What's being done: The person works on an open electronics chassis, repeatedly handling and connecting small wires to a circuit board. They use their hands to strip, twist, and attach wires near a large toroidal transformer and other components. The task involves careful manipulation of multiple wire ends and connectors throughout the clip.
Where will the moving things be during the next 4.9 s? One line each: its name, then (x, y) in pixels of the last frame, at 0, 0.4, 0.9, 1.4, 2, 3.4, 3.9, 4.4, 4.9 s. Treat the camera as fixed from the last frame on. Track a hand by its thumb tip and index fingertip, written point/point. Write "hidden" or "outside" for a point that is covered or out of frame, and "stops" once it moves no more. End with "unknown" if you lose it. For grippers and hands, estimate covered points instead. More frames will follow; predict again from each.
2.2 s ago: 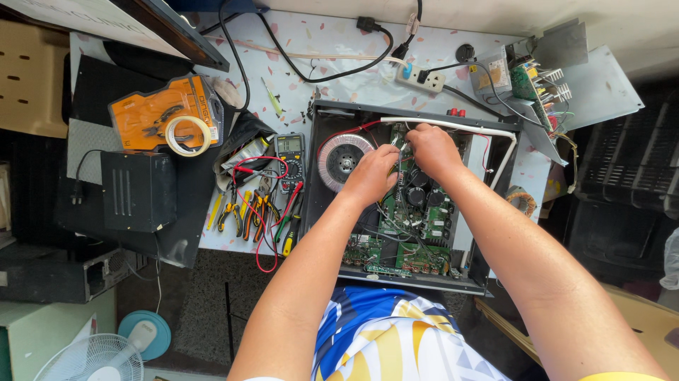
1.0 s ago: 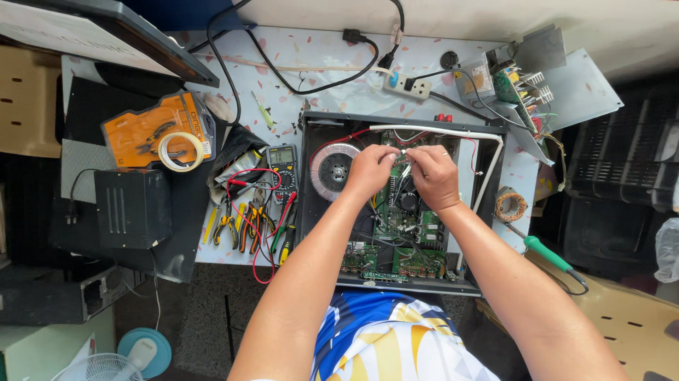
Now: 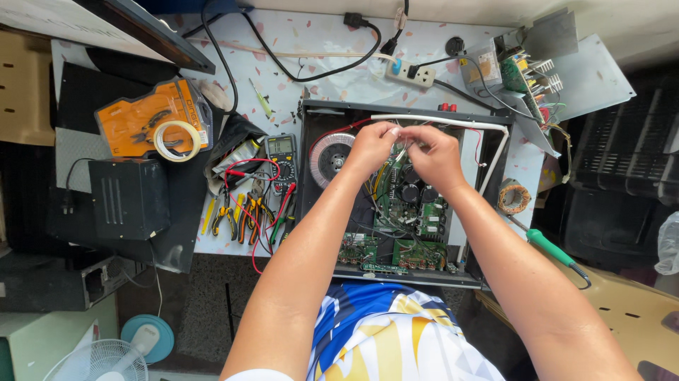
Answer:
white and yellow wire bundle: (388, 165) (387, 164) (393, 161) (401, 153) (387, 157) stops
left hand: (397, 129)/(404, 127) (399, 124)/(404, 118) (402, 130)/(407, 124) (402, 161)/(397, 153) (392, 177)/(394, 180) (398, 180)/(398, 179) stops
right hand: (407, 141)/(400, 132) (415, 140)/(406, 125) (407, 134)/(407, 135) (413, 135)/(413, 136) (405, 143)/(407, 135) (403, 143)/(399, 139) (404, 148)/(402, 149) stops

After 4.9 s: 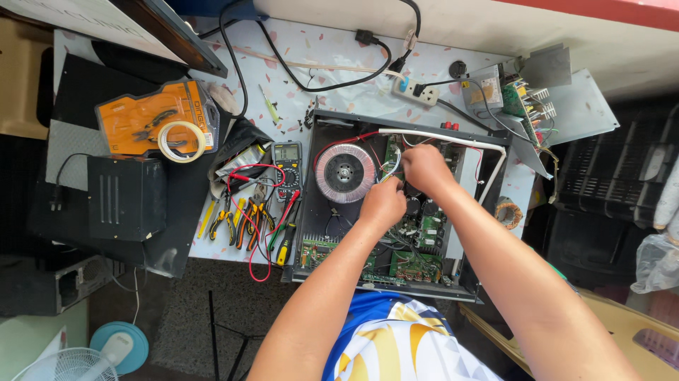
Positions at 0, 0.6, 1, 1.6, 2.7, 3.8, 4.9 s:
right hand: (404, 161)/(405, 163) (417, 157)/(419, 150) (417, 163)/(422, 150) (415, 156)/(416, 151) (414, 154)/(413, 153) stops

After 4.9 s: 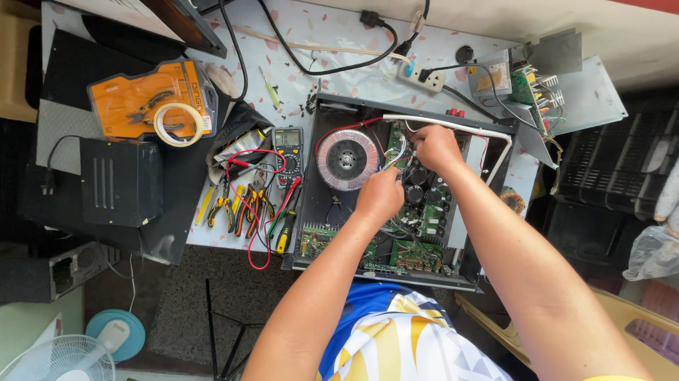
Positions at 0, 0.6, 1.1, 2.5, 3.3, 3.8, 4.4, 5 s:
thin red wire with white connector: (483, 156) (483, 156) (483, 156) (477, 155) (470, 155) (477, 157) (470, 169) (466, 164)
left hand: (398, 183)/(399, 176) (388, 178)/(391, 168) (389, 181)/(390, 168) (390, 180)/(390, 176) (408, 170)/(408, 165) (454, 180)/(454, 178) (443, 184)/(443, 184) (442, 177)/(442, 176)
right hand: (418, 140)/(412, 139) (452, 164)/(444, 155) (430, 227)/(425, 217) (477, 172)/(480, 171) (461, 171)/(459, 169) (466, 165)/(468, 165) (464, 181)/(470, 160) (451, 176)/(448, 171)

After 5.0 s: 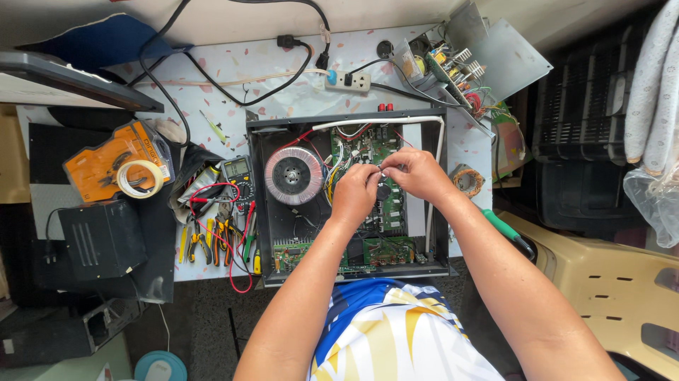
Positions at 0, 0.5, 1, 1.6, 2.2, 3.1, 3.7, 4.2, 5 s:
thin red wire with white connector: (395, 157) (385, 147) (385, 139) (378, 147) (376, 146) (369, 144) (379, 142) (389, 140) (389, 140)
left hand: (378, 174)/(379, 173) (370, 177)/(371, 159) (367, 175)/(369, 161) (364, 176)/(365, 161) (363, 177)/(365, 162) (361, 177)/(364, 162) (363, 178)/(365, 162) (355, 185)/(359, 160) (338, 223)/(338, 217)
right hand: (386, 171)/(381, 167) (385, 151)/(385, 150) (390, 141)/(387, 139) (379, 151)/(378, 149) (379, 151)/(378, 148) (375, 149)/(375, 144) (376, 145)/(372, 140) (399, 195)/(393, 188) (370, 240)/(366, 229)

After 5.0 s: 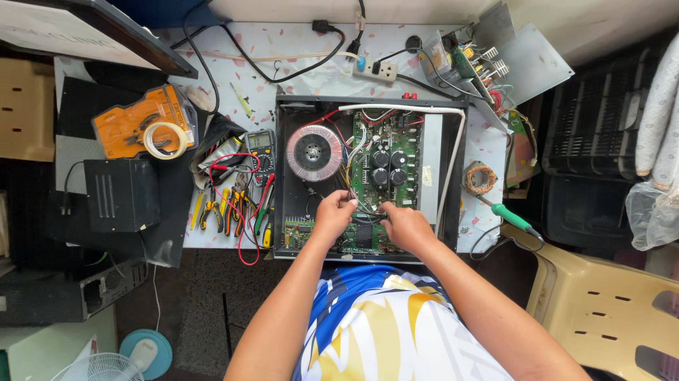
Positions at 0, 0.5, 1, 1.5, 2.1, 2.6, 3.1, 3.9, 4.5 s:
grey cable with white connector: (369, 214) (377, 182) (384, 181) (363, 177) stops
thin black wire with white connector: (349, 197) (346, 192) (339, 192) (346, 197) (335, 206) (336, 202) (352, 198) (353, 212) (353, 207)
left hand: (355, 202)/(355, 197) (341, 187)/(355, 179) (340, 206)/(335, 190) (348, 206)/(348, 203) (338, 207)/(341, 203) (334, 198)/(330, 203) (350, 201)/(350, 197) (349, 212)/(351, 201) (351, 211)/(351, 209)
right hand: (385, 221)/(381, 211) (384, 212)/(383, 209) (390, 211)/(387, 216) (359, 208)/(357, 190) (416, 171)/(418, 161) (403, 168)/(405, 166) (369, 206)/(366, 201) (360, 222)/(360, 220) (357, 213)/(352, 208)

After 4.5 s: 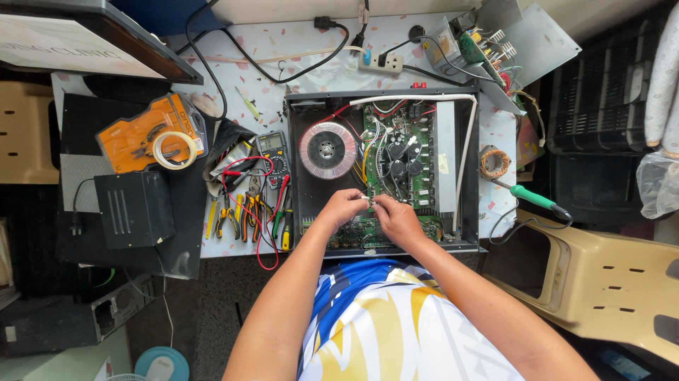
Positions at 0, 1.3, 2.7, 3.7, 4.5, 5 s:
right hand: (376, 206)/(370, 202) (382, 206)/(378, 202) (382, 211)/(375, 205) (384, 212)/(375, 205) (384, 213)/(374, 205) (389, 216)/(374, 207)

